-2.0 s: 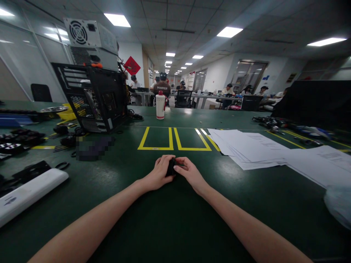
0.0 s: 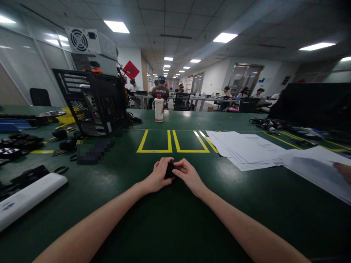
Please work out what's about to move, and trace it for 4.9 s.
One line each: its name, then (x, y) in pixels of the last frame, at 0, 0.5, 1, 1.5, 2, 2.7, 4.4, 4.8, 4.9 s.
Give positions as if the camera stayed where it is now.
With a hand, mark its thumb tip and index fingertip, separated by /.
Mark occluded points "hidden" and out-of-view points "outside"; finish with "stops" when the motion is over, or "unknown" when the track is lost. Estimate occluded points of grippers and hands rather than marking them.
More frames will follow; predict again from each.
black computer mouse: (169, 170) (169, 170) (169, 169) (169, 168) (171, 166) (180, 152) hidden hidden hidden
left hand: (172, 178)/(175, 160) (173, 178)/(175, 160) (172, 177)/(174, 160) (172, 176)/(173, 158) (174, 172)/(175, 157) (184, 155)/(181, 145) unknown
right hand: (175, 171)/(175, 166) (175, 171)/(175, 165) (175, 173)/(175, 166) (177, 171)/(176, 163) (181, 167)/(178, 162) (191, 160)/(192, 155) (183, 173)/(181, 171) (184, 174)/(181, 174) (184, 175)/(181, 175)

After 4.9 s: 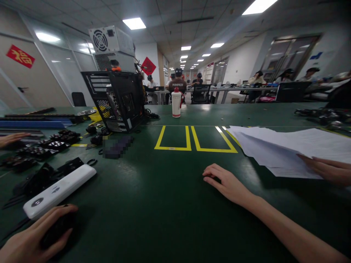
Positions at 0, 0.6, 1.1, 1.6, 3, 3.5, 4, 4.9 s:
black computer mouse: hidden (108, 194) (181, 153) (192, 154) (192, 160) (192, 159) (193, 158) (192, 161)
right hand: (207, 179)/(203, 178) (206, 180)/(203, 179) (189, 152)/(187, 151) (195, 153)/(193, 148) (198, 161)/(197, 154) stops

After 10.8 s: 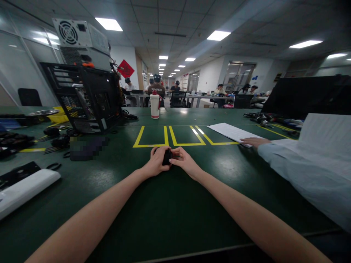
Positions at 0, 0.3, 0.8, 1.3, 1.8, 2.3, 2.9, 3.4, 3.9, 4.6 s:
right hand: (171, 159)/(172, 153) (171, 156)/(171, 152) (172, 155)/(171, 152) (172, 157)/(172, 153) (172, 157)/(172, 153) (172, 165)/(173, 157) (173, 163)/(173, 157) (172, 165)/(173, 157) (171, 169)/(172, 158) (171, 166)/(173, 158)

